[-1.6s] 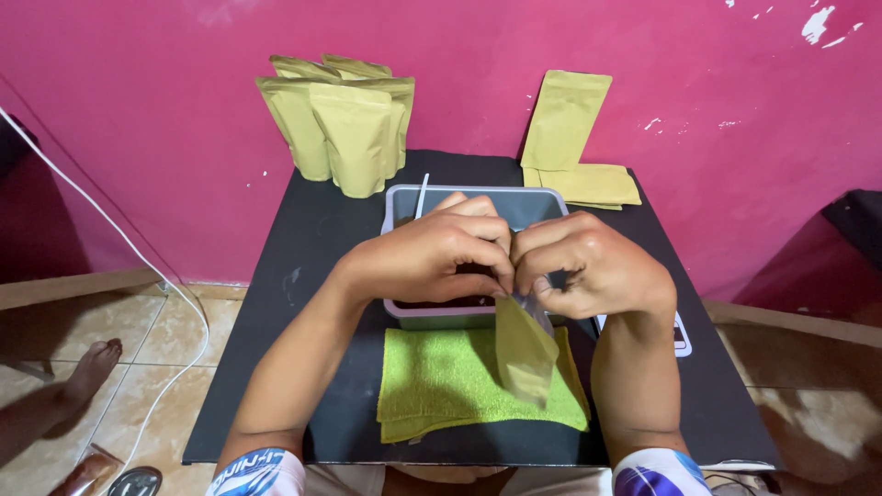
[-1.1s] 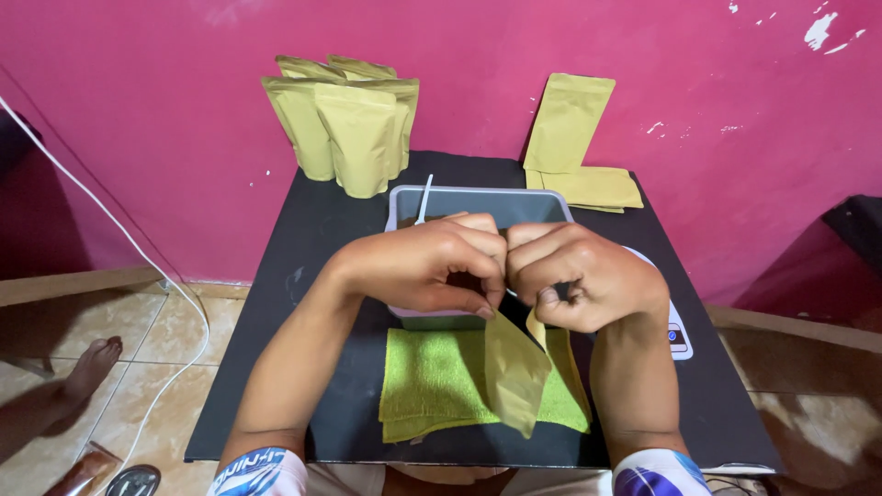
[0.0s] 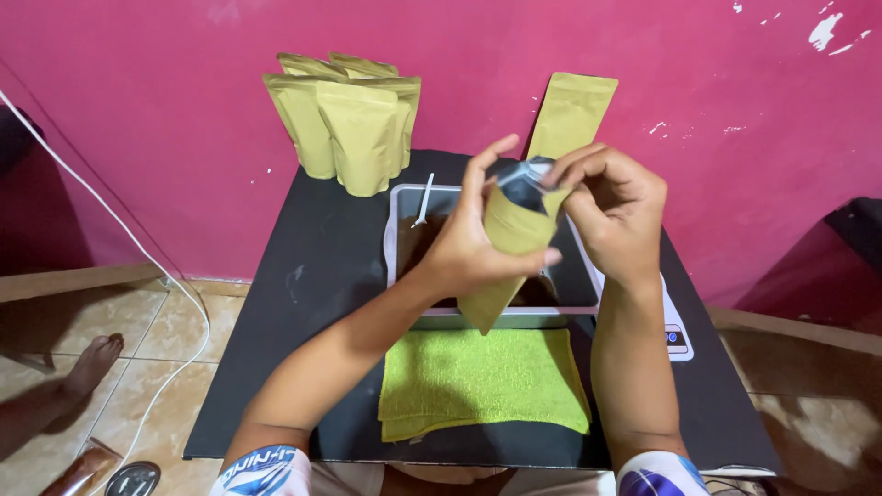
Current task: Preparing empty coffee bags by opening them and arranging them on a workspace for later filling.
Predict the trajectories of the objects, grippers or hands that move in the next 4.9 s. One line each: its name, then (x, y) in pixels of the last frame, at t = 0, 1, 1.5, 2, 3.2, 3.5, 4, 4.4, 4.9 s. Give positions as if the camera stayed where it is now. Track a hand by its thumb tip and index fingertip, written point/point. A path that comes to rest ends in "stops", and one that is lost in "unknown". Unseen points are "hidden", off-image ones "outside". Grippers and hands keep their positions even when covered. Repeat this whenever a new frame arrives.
yellow kraft coffee pouch: (510, 245) (515, 148) (554, 213) (549, 222) (513, 239) (505, 237) (493, 239) (486, 240) (475, 208)
left hand: (554, 265)/(510, 135) (478, 167)/(436, 99) (507, 251)/(512, 184) (499, 268)/(511, 208) (478, 287)/(484, 234) (483, 281)/(484, 237) (524, 259)/(518, 201) (519, 250)/(515, 184) (500, 216)/(482, 156)
right hand: (571, 188)/(564, 188) (565, 215)/(553, 143) (613, 241)/(593, 189) (594, 244)/(591, 189) (541, 231)/(545, 174) (517, 217)/(536, 164) (495, 201)/(540, 156) (494, 204)/(539, 159) (510, 196)/(538, 137)

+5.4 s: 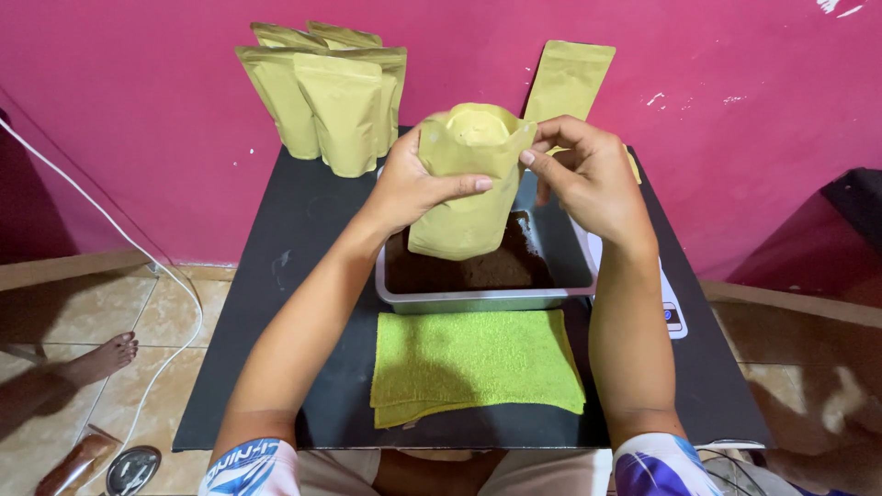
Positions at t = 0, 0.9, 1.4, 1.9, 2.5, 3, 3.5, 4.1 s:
yellow kraft coffee pouch: (469, 182) (491, 176) (497, 163) (497, 160) (491, 159) (485, 172) (478, 176) (486, 159)
left hand: (490, 188)/(469, 121) (460, 138)/(455, 134) (464, 137)/(459, 126) (460, 149)/(450, 128) (452, 138)/(442, 110) (456, 142)/(452, 131) (454, 141)/(449, 130) (455, 147)/(449, 138)
right hand: (530, 154)/(525, 142) (560, 157)/(561, 154) (571, 140)/(575, 138) (543, 157)/(550, 149) (544, 160)/(550, 152) (553, 149)/(559, 147) (538, 152)/(546, 150) (528, 170)/(534, 160)

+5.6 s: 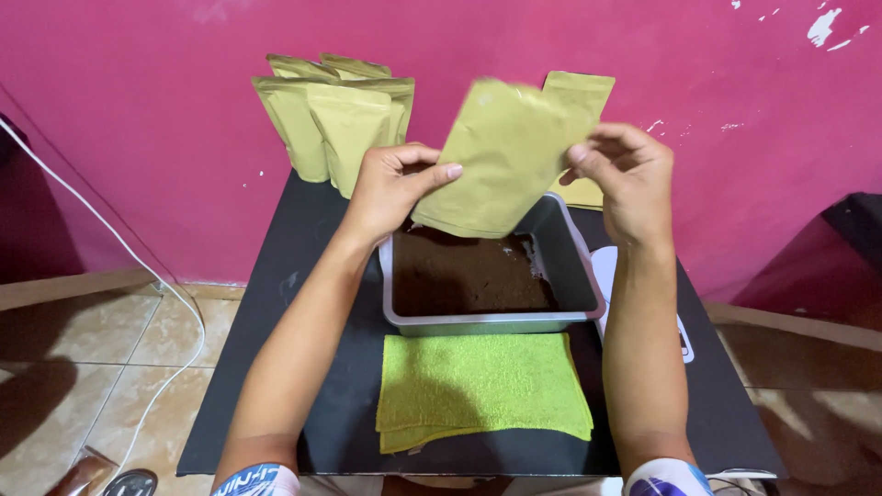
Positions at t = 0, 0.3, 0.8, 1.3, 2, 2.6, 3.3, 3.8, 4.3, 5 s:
yellow kraft coffee pouch: (504, 160) (501, 145) (489, 211) (502, 197) (492, 214) (490, 232) (478, 225) (494, 199) (483, 181) (476, 200)
left hand: (457, 174)/(454, 163) (454, 167)/(447, 159) (479, 220)/(464, 205) (459, 253)/(450, 234) (451, 252)/(441, 239) (455, 247)/(446, 243) (468, 204)/(460, 200) (495, 211)/(482, 192) (484, 218)/(472, 188) (472, 175)/(462, 161)
right hand: (570, 152)/(582, 132) (538, 181)/(552, 173) (495, 236)/(503, 200) (500, 254)/(512, 224) (510, 251)/(512, 247) (509, 250)/(515, 238) (500, 272)/(504, 240) (505, 256)/(514, 225) (507, 250)/(518, 216) (511, 248)/(516, 224)

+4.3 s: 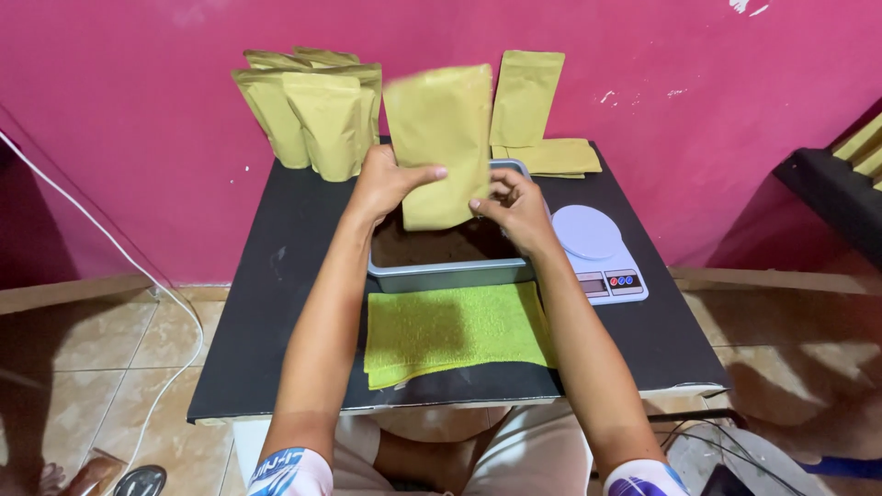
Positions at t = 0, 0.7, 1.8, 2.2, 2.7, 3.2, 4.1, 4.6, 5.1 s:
yellow kraft coffee pouch: (442, 146) (437, 163) (453, 165) (462, 155) (461, 138) (452, 117) (462, 112) (458, 104) (454, 107)
left hand: (446, 177)/(434, 153) (429, 137)/(420, 127) (425, 143)/(418, 124) (427, 156)/(422, 138) (420, 144)/(413, 133) (414, 145)/(406, 135) (418, 164)/(413, 151) (421, 176)/(415, 157) (419, 177)/(411, 163)
right hand: (471, 206)/(477, 176) (474, 205)/(477, 184) (500, 140)/(503, 136) (519, 122)/(519, 119) (496, 151)/(502, 144) (492, 162)/(498, 148) (490, 168)/(498, 158) (485, 175)/(495, 163) (486, 179)/(494, 166)

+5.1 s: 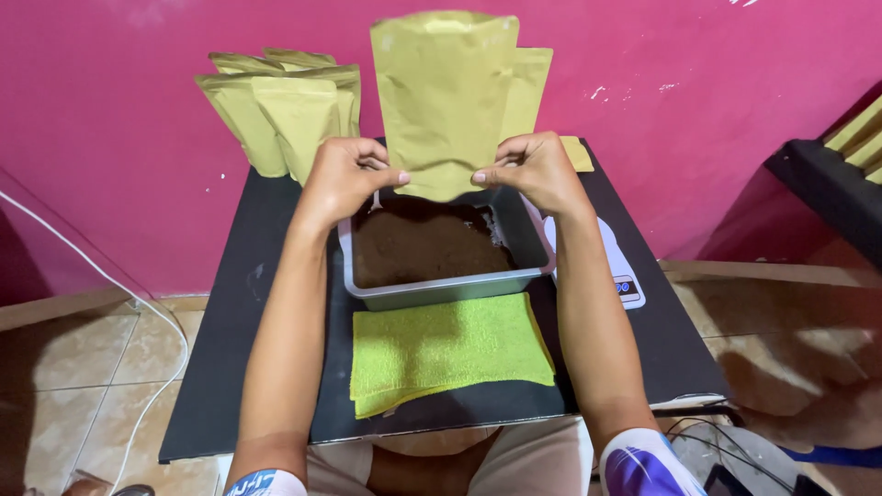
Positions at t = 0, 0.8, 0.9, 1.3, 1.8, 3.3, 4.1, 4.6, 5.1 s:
yellow kraft coffee pouch: (442, 105) (449, 91) (451, 99) (453, 84) (455, 82) (462, 90) (442, 121) (449, 129) (443, 161)
left hand: (405, 183)/(396, 167) (400, 167)/(392, 148) (408, 173)/(399, 154) (400, 167)/(393, 146) (400, 165)/(392, 143) (404, 166)/(395, 147) (403, 154)/(391, 147) (408, 155)/(397, 145) (407, 156)/(401, 149)
right hand: (479, 184)/(488, 170) (486, 175)/(496, 159) (482, 177)/(493, 161) (483, 174)/(493, 159) (486, 176)/(493, 159) (489, 173)/(496, 161) (494, 162)/(495, 150) (485, 175)/(489, 170) (482, 174)/(484, 170)

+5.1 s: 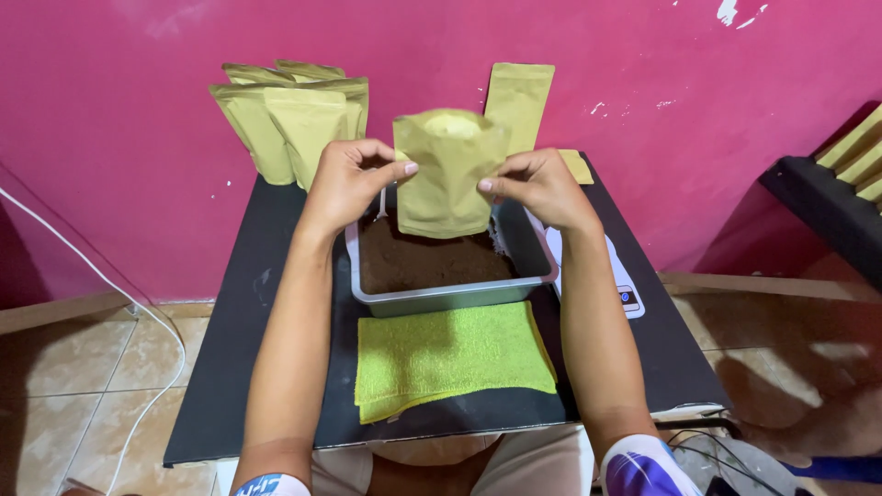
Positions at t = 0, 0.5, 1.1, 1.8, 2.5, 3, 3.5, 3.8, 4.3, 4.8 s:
yellow kraft coffee pouch: (446, 174) (450, 200) (455, 192) (455, 121) (465, 104) (452, 188) (438, 175) (435, 159) (493, 117) (536, 111)
left hand: (412, 169)/(406, 161) (416, 167)/(411, 159) (424, 161)/(419, 155) (431, 189)/(424, 171) (428, 176)/(414, 141) (449, 172)/(433, 154) (425, 136)/(416, 125) (410, 141)/(384, 116) (389, 131)/(359, 115) (284, 177)/(262, 169)
right hand: (484, 187)/(486, 183) (496, 165)/(495, 159) (503, 151)/(499, 155) (482, 184)/(488, 172) (479, 201)/(479, 181) (474, 202)/(471, 190) (466, 194)/(469, 186) (486, 161)/(482, 123) (538, 124)/(535, 113) (577, 94)/(569, 104)

